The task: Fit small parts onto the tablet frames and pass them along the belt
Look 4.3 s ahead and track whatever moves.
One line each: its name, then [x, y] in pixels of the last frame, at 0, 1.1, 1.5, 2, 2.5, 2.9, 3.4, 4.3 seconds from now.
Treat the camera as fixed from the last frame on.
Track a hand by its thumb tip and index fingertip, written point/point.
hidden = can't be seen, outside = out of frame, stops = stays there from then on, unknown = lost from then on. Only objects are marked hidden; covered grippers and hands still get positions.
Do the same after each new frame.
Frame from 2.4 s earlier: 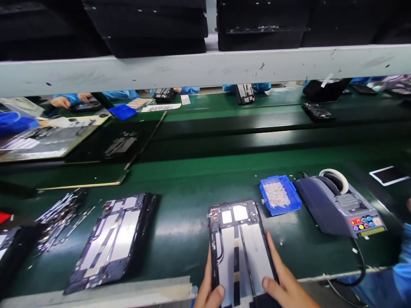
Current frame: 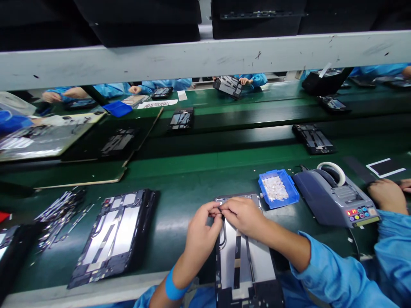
left hand: [217, 214]/[219, 205] [217, 214]/[222, 216] [218, 216]/[223, 214] [216, 213]/[212, 206] [218, 213]/[217, 206] [217, 212]/[213, 203] [206, 211]/[208, 206] [212, 212]/[223, 208]
right hand: [223, 210]/[220, 215] [228, 210]/[226, 214] [227, 210]/[225, 214] [279, 192]/[279, 199] [230, 210]/[228, 214] [252, 199]/[249, 202] [228, 199]/[230, 208] [230, 209]/[223, 207]

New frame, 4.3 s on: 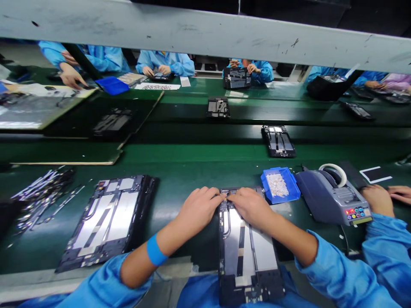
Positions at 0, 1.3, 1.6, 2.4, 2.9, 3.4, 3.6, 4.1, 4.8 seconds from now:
small piece of pale tape: hidden [340, 223] [247, 195] hidden hidden hidden hidden hidden hidden
left hand: [216, 202]/[227, 199] [229, 190]/[224, 186] [248, 199]/[245, 193] [222, 204]/[223, 209] [225, 195]/[225, 198] [228, 191]/[227, 196] [227, 190]/[227, 195] [227, 191]/[228, 195] [227, 192]/[224, 189]
right hand: [233, 201]/[227, 199] [343, 225]/[335, 228] [250, 198]/[245, 203] [239, 196]/[231, 191] stops

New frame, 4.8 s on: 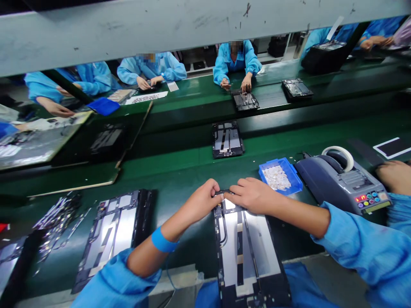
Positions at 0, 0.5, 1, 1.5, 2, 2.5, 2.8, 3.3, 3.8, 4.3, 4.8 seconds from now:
black tablet frame with silver panels: [246, 247] [246, 247] [246, 247] [246, 247] [234, 249] [78, 260] [88, 255] stops
left hand: [221, 196]/[217, 194] [216, 206]/[220, 199] [212, 208]/[221, 197] [209, 216]/[221, 204] [200, 256]/[201, 231] [66, 248]/[75, 220] [188, 218]/[194, 206] [214, 207]/[220, 205] [220, 211]/[221, 209] [220, 216]/[223, 217] [217, 212]/[216, 215]
right hand: [237, 199]/[227, 196] [236, 199]/[226, 196] [236, 199]/[225, 195] [239, 197]/[229, 193] [259, 256]/[247, 226] [247, 213]/[239, 205] [239, 209]/[233, 203] [225, 204]/[216, 204] [223, 205]/[220, 206] [224, 209]/[223, 210] [279, 174]/[279, 178]

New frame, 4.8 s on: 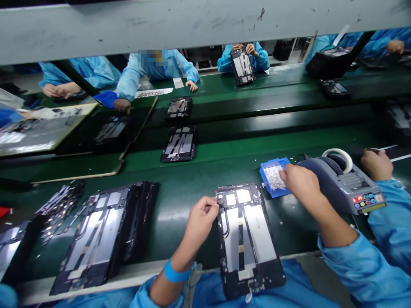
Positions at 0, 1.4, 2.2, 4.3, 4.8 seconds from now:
left hand: [218, 205]/[217, 209] [205, 205]/[209, 206] [212, 207]/[220, 199] unknown
right hand: [279, 173]/[279, 177] [229, 195]/[229, 200] [224, 194]/[228, 199] [364, 205]/[362, 211] [255, 205]/[254, 210]

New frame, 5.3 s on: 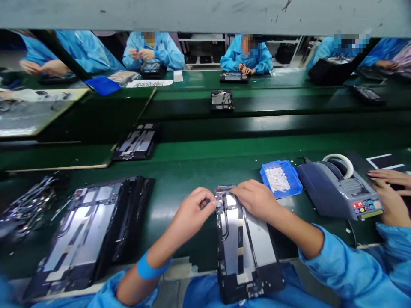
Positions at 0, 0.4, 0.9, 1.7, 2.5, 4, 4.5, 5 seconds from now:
black tablet frame with silver panels: [247, 240] [247, 240] [247, 240] [247, 240] [247, 240] hidden [116, 226] [116, 226]
black tablet frame with silver panels: hidden hidden hidden hidden hidden [244, 235] [248, 238] [252, 238]
left hand: [215, 201]/[215, 206] [219, 206]/[221, 211] [221, 195]/[222, 199] [221, 193]/[221, 199] [221, 195]/[218, 191] unknown
right hand: [237, 194]/[230, 193] [234, 198]/[227, 194] [234, 197]/[228, 194] [235, 197]/[229, 194] [235, 197]/[227, 193] [254, 213]/[246, 203] [254, 194]/[252, 185] [245, 201]/[240, 196]

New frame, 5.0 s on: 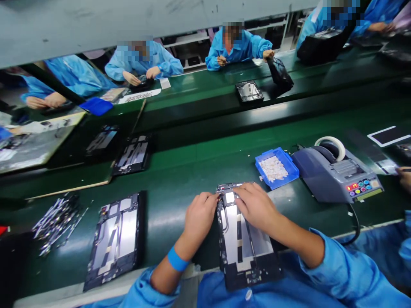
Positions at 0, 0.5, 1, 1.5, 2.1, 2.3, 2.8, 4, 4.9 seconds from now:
left hand: [217, 199]/[221, 197] [214, 199]/[216, 196] [219, 201]/[219, 201] [221, 205]/[222, 206] [219, 200]/[218, 202] [219, 203]/[219, 204] [218, 203]/[218, 204] [214, 205]/[221, 197] [209, 202]/[220, 195]
right hand: [237, 198]/[232, 194] [223, 196]/[222, 200] [224, 200]/[223, 204] [227, 200]/[226, 204] [237, 195]/[237, 199] [224, 202]/[224, 205] [253, 183]/[251, 186] [226, 191]/[229, 196] [232, 201]/[224, 200]

